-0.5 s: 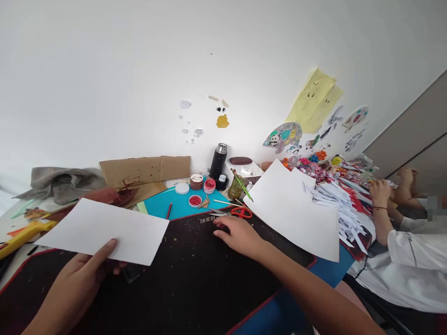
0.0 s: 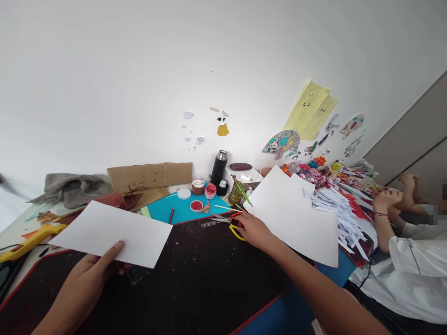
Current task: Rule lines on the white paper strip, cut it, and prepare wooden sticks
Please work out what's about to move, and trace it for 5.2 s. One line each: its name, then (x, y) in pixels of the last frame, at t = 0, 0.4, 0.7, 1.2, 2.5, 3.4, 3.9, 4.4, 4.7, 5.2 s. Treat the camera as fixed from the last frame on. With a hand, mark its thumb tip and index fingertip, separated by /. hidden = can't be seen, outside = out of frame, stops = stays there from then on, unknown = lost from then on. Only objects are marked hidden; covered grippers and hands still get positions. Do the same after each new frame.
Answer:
white paper strip: (115, 234) (116, 234) (116, 234) (115, 234) (128, 220) (123, 181) (124, 179) (126, 181) (137, 183) (142, 191)
red and yellow scissors: (231, 222) (231, 224) (232, 230) (217, 230) (199, 221) (191, 225) (190, 231) (196, 230) (194, 230) (199, 230)
left hand: (134, 241)/(125, 261) (133, 240)/(125, 265) (132, 242)/(124, 264) (133, 240)/(125, 264) (139, 222)/(132, 231) (120, 180)/(117, 185) (123, 178)/(116, 182) (130, 181)/(125, 184) (142, 186)/(136, 189) (145, 191)/(138, 193)
right hand: (240, 228)/(233, 220) (239, 229)/(234, 226) (238, 238)/(234, 231) (215, 230)/(217, 230) (194, 219)/(187, 224) (185, 224)/(177, 228) (181, 230)/(179, 234) (181, 232)/(180, 235) (180, 233)/(180, 236) (184, 232)/(183, 233)

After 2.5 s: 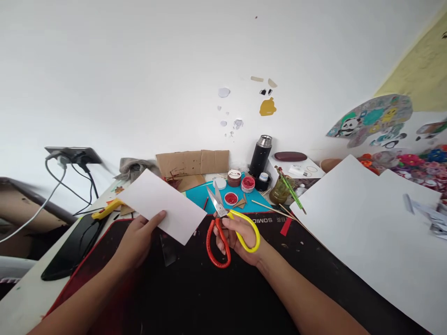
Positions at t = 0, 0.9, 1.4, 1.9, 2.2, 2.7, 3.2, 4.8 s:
white paper strip: (163, 205) (160, 167) (159, 165) (162, 167) (171, 169) (170, 179) (193, 279) (214, 277)
red and yellow scissors: (226, 226) (218, 229) (217, 235) (223, 235) (221, 234) (228, 233) (223, 232) (244, 238)
left hand: (170, 210)/(167, 215) (158, 166)/(156, 170) (158, 164)/(154, 167) (164, 167)/(161, 169) (174, 174)/(171, 175) (171, 180)/(170, 180) (184, 288)/(190, 275) (201, 284)/(187, 287)
right hand: (223, 218)/(216, 220) (212, 222)/(207, 222) (208, 227)/(209, 228) (208, 229)/(209, 229) (207, 229)/(209, 231) (213, 227)/(214, 227) (220, 236)/(213, 227) (242, 244)/(242, 232)

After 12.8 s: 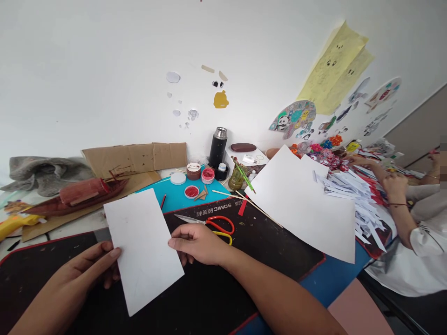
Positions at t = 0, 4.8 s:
right hand: (164, 244)/(170, 247) (253, 178)/(258, 167)

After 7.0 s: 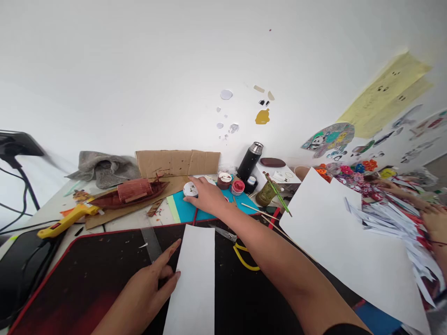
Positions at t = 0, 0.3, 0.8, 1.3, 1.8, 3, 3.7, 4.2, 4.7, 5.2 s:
white paper strip: (193, 280) (192, 283) (197, 247) (206, 259) (203, 263) (200, 268) (201, 270) (195, 284) (193, 277) (193, 277)
green paint jar with white lid: (191, 192) (193, 192) (193, 192) (193, 192) (193, 192) (193, 192) (193, 192) (193, 192) (192, 191) (205, 199)
left hand: (180, 269)/(178, 238) (183, 268)/(180, 238) (182, 242)/(167, 214) (194, 244)/(192, 240) (190, 244)/(184, 258) (185, 242)/(181, 252) (191, 246)/(181, 262) (188, 199)/(184, 182) (196, 195)/(197, 185) (207, 208)/(203, 193)
right hand: (185, 197)/(189, 177) (202, 200)/(201, 205) (216, 219)/(215, 233) (219, 230)/(222, 241) (214, 236)/(218, 247) (216, 240)/(217, 251) (216, 237)/(218, 248) (208, 251)/(207, 256) (210, 220)/(208, 214) (197, 216)/(203, 194)

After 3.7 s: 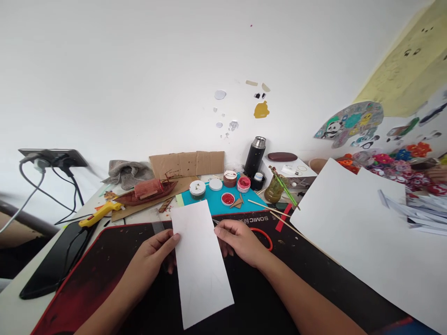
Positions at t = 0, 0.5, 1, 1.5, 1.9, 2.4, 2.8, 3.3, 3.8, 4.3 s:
white paper strip: (200, 261) (198, 275) (196, 268) stops
green paint jar with white lid: (198, 191) (198, 191) (198, 189) (206, 194) (209, 203) stops
left hand: (186, 234)/(181, 250) (191, 194)/(188, 180) (202, 192)/(203, 183) (207, 201)/(206, 189) (201, 209)/(213, 198) (208, 212)/(208, 199) (199, 218)/(217, 196) (200, 218)/(215, 197) (206, 208)/(207, 194) (200, 215)/(215, 201)
right hand: (212, 228)/(217, 240) (208, 244)/(209, 249) (211, 214)/(211, 209) (199, 210)/(206, 190) (198, 218)/(206, 197) (198, 222)/(205, 209) (197, 219)/(204, 203) (195, 221)/(202, 203) (198, 219)/(204, 202) (198, 219)/(205, 200)

